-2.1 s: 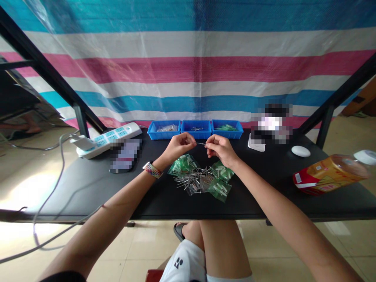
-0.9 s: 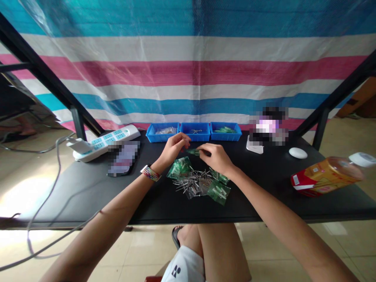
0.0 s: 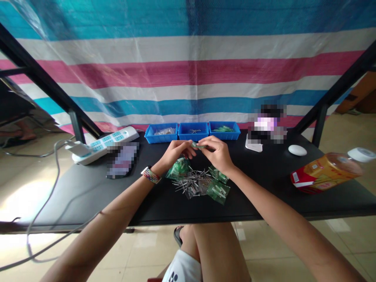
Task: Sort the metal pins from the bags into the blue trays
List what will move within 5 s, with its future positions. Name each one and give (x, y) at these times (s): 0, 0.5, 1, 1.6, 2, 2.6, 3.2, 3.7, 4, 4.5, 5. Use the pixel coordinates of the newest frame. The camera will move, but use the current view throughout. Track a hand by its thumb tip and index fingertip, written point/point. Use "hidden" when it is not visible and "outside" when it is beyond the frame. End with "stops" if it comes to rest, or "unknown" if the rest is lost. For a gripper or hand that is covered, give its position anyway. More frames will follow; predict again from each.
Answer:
small green plastic bag of pins: (195, 146) (196, 143) (222, 129) (222, 129) (222, 129) (222, 129) (222, 129) (222, 129) hidden hidden hidden
small green plastic bag of pins: (219, 174) (219, 174) (219, 174) (219, 174) (219, 169) (198, 147) (197, 148) (197, 141) (224, 129) stops
left hand: (193, 141)/(195, 152) (196, 144)/(193, 150) (192, 143)/(193, 148) (194, 150)/(194, 154) (194, 150)/(195, 153) (200, 149)/(193, 148) (198, 146)/(195, 151) (195, 141)/(192, 145) (191, 140)/(192, 143) (194, 150)/(195, 152) (195, 151)/(195, 153)
right hand: (199, 147)/(197, 148) (199, 146)/(201, 146) (214, 138)/(214, 136) (216, 168)/(215, 160) (216, 166)/(220, 161) (199, 149)/(201, 146) (200, 149)/(199, 145) (201, 144)/(205, 146) (213, 132)/(215, 135) (206, 162)/(208, 162) (209, 170)/(210, 169)

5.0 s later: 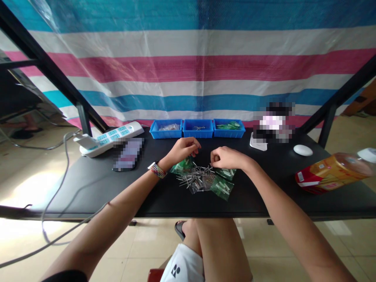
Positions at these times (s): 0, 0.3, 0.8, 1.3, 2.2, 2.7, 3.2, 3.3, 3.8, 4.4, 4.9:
thin metal pin: hidden hidden (199, 151) (203, 143) (203, 143) (203, 143) (203, 142) (204, 141) (198, 126) hidden hidden
small green plastic bag of pins: (226, 172) (226, 172) (226, 172) (226, 172) (226, 172) (226, 172) (226, 172) (226, 172) (226, 172) (226, 167) (208, 144)
left hand: (199, 147)/(200, 150) (199, 148)/(200, 150) (199, 147)/(199, 150) (202, 142)/(200, 148) (199, 137)/(197, 146) (200, 140)/(196, 145) (201, 142)/(197, 143) (201, 142)/(197, 143) (195, 136)/(193, 138) (195, 139)/(194, 140) (199, 138)/(199, 143)
right hand: (212, 166)/(213, 166) (208, 165)/(207, 164) (203, 156)/(201, 153) (206, 141)/(208, 142) (206, 143)/(210, 143) (205, 144)/(209, 144) (207, 143)/(210, 142) (207, 143)/(210, 143) (209, 132)/(208, 127) (221, 159)/(222, 158) (212, 140)/(215, 139)

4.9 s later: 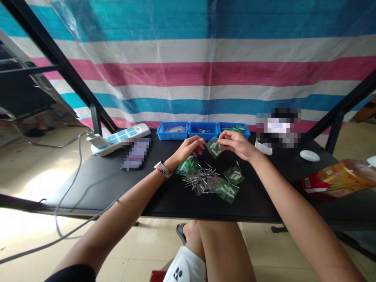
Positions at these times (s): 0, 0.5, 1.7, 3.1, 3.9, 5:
small green plastic bag of pins: (215, 146) (211, 142) (233, 129) stops
left hand: (205, 140)/(204, 145) (208, 143)/(200, 153) (204, 140)/(202, 145) (209, 147)/(204, 150) (208, 148)/(204, 148) (191, 135)/(191, 134)
right hand: (217, 142)/(221, 142) (211, 145)/(213, 144) (225, 135)/(227, 136) (213, 144)/(215, 146) (212, 147)/(216, 147) (190, 167)/(189, 161)

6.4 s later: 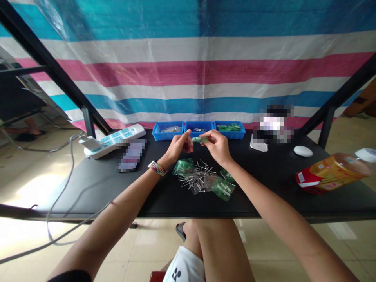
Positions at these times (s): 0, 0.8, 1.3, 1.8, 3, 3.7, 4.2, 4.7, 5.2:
small green plastic bag of pins: (198, 139) (230, 113) (228, 127) stops
left hand: (193, 131)/(191, 146) (196, 136)/(194, 138) (196, 139)/(195, 140) (195, 140)/(195, 141) (201, 142)/(197, 144) (198, 142)/(195, 143) (194, 137)/(193, 139) stops
right hand: (200, 138)/(201, 138) (231, 120)/(229, 117) (228, 135)/(224, 128) (205, 161)/(205, 160) (204, 140)/(207, 141) (204, 142)/(207, 140) (202, 144)/(203, 145) (199, 162)/(199, 161) (200, 162)/(199, 160)

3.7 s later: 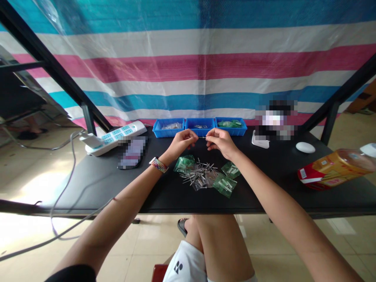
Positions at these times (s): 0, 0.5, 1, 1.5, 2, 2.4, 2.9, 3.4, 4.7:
thin metal pin: hidden hidden hidden hidden (196, 155) (201, 138) (203, 137) (201, 138) hidden
right hand: (204, 139)/(208, 138) (203, 141)/(203, 143) (199, 160)/(199, 159) (200, 160)/(200, 158) (199, 152)/(201, 152) (205, 138)/(207, 137) (206, 136)/(208, 136) (203, 138)/(207, 137) (206, 163)/(204, 164)

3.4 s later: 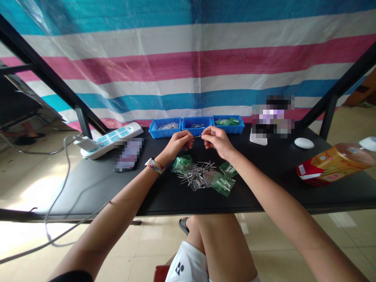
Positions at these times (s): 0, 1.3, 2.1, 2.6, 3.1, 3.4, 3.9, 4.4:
thin metal pin: hidden hidden (197, 150) (198, 140) (199, 137) (197, 137) (198, 136) (201, 125)
right hand: (199, 137)/(204, 135) (204, 162)/(201, 163) (201, 154)/(201, 153) (200, 144)/(201, 143) (202, 137)/(204, 136) (199, 138)/(203, 137) (202, 136)/(205, 136) (203, 128)/(206, 128)

